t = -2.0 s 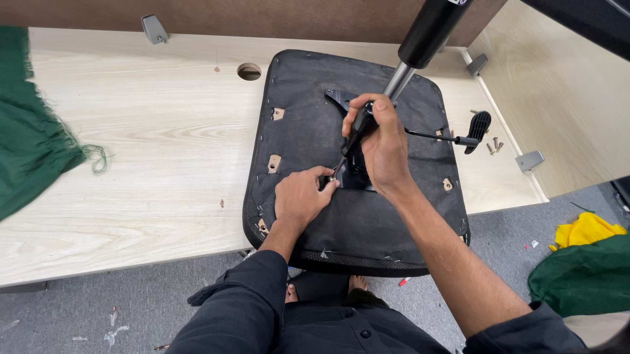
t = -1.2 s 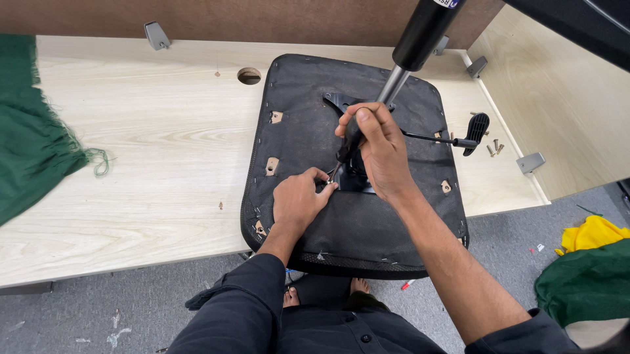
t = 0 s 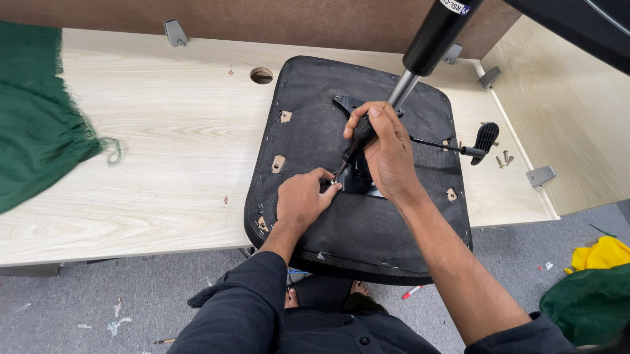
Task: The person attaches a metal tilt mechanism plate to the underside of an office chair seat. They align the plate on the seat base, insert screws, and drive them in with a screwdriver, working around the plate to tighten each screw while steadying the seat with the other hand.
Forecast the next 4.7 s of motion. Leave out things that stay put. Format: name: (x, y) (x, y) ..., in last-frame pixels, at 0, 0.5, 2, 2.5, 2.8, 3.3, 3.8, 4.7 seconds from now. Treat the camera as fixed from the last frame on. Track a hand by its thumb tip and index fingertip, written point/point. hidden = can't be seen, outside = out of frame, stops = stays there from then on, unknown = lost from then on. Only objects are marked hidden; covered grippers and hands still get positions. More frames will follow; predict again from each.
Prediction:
right hand: (374, 108)/(356, 119) (375, 108)/(351, 111) (366, 117)/(354, 119) (376, 109)/(353, 109) (367, 116)/(354, 115) (360, 118)/(345, 112) (363, 118)/(345, 110) (371, 112)/(362, 107)

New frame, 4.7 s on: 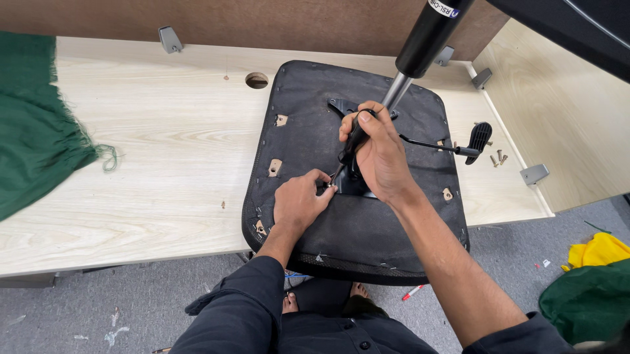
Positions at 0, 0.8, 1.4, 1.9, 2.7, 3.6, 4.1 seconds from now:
black-handled screwdriver: (351, 144) (348, 146) (349, 146) (350, 145) (354, 142) (348, 147) (341, 160)
metal screw: (330, 186) (329, 184) (330, 186) (330, 186) (329, 187) (330, 187) (347, 181)
left hand: (335, 188)/(324, 181) (335, 187)/(325, 179) (335, 187)/(324, 180) (335, 188)/(325, 182) (334, 188)/(324, 182) (332, 189)/(324, 181) (308, 178)/(316, 171)
right hand: (364, 114)/(356, 109) (364, 118)/(345, 120) (363, 120)/(346, 118) (370, 117)/(349, 112) (379, 117)/(353, 112) (368, 118)/(348, 119) (325, 164)/(328, 158)

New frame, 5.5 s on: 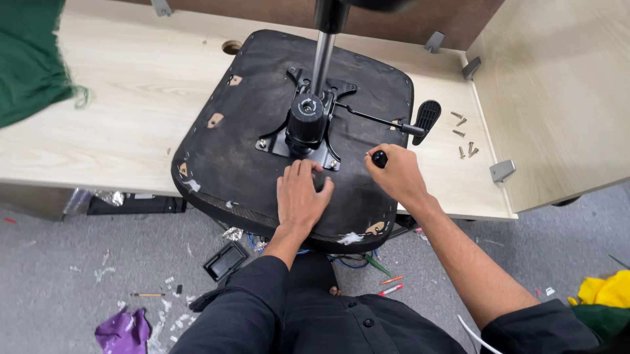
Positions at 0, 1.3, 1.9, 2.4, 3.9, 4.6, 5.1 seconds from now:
black-handled screwdriver: (380, 159) (419, 153) (400, 127) (394, 131) (400, 151) (365, 129) (363, 135)
black office chair seat: (300, 140) (298, 130) (288, 126) (289, 120) (284, 118) stops
black metal tilt mechanism plate with lever: (310, 120) (311, 113) (301, 110) (301, 105) (291, 100) (289, 101) (296, 100)
black star chair base with gas cylinder: (332, 15) (349, 7) (353, 12) (355, 8) outside stops
left hand: (328, 180)/(318, 170) (351, 230)/(348, 171) (248, 229)/(262, 182) (274, 180)/(238, 168) (290, 113)/(293, 127) (294, 108)/(296, 122) (310, 107)/(296, 92)
right hand: (368, 158)/(371, 155) (373, 148)/(384, 144) (386, 130)/(393, 133) (379, 139)/(385, 140) (372, 150)/(380, 143) (352, 135)/(354, 129) (339, 137)/(340, 131)

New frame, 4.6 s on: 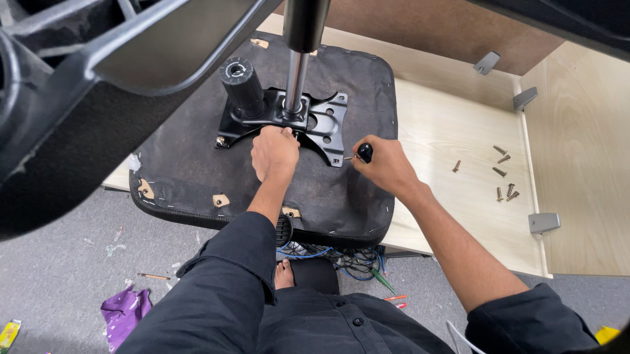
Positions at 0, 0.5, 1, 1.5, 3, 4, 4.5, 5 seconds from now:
black-handled screwdriver: (368, 154) (365, 161) (355, 161) (382, 126) (374, 123) (362, 132) stops
metal screw: (348, 158) (335, 156) (335, 159) (339, 159) (336, 160) stops
left hand: (289, 128)/(292, 142) (302, 132)/(286, 115) (336, 164)/(331, 153) (343, 165)/(335, 159) (341, 167)/(335, 159) stops
right hand: (353, 160)/(357, 152) (338, 161)/(340, 154) (343, 165)/(338, 153) (353, 125)/(360, 127) (402, 92)/(383, 93) (377, 105)/(367, 102) (373, 109)/(357, 104) (377, 113)/(358, 110)

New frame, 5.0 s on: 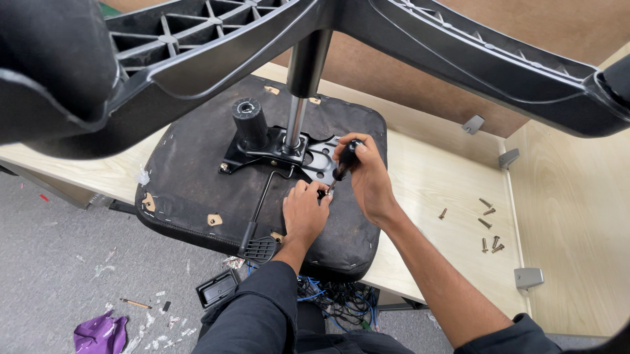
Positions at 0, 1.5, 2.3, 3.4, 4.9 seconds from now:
black-handled screwdriver: (345, 160) (342, 156) (245, 163) (367, 167) (363, 159)
black star chair base with gas cylinder: (320, 16) (320, 16) (319, 21) (332, 33) (332, 33)
left hand: (330, 197)/(324, 191) (330, 200)/(322, 189) (338, 199)/(315, 168) (344, 235)/(325, 204) (341, 200)/(333, 192)
right hand: (359, 147)/(345, 143) (316, 160)/(319, 134) (211, 176)/(205, 90) (388, 149)/(373, 143) (386, 141)/(372, 135)

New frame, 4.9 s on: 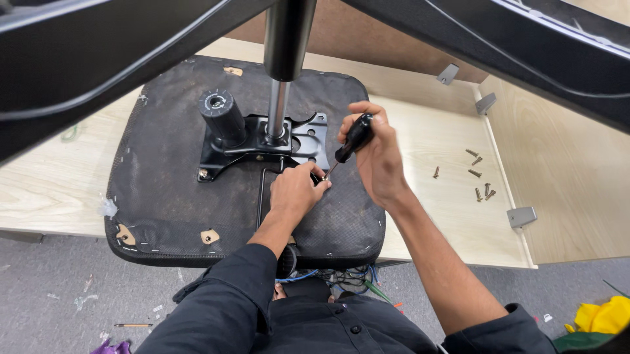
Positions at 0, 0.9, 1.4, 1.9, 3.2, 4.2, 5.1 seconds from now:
black-handled screwdriver: (351, 143) (338, 137) (340, 140) (340, 143) (340, 142) (336, 142) (339, 138)
right hand: (373, 117)/(355, 112) (341, 116)/(339, 110) (343, 117)/(344, 112) (349, 118)/(345, 114) (348, 118)/(345, 113) (345, 122)/(338, 113) (353, 117)/(336, 111)

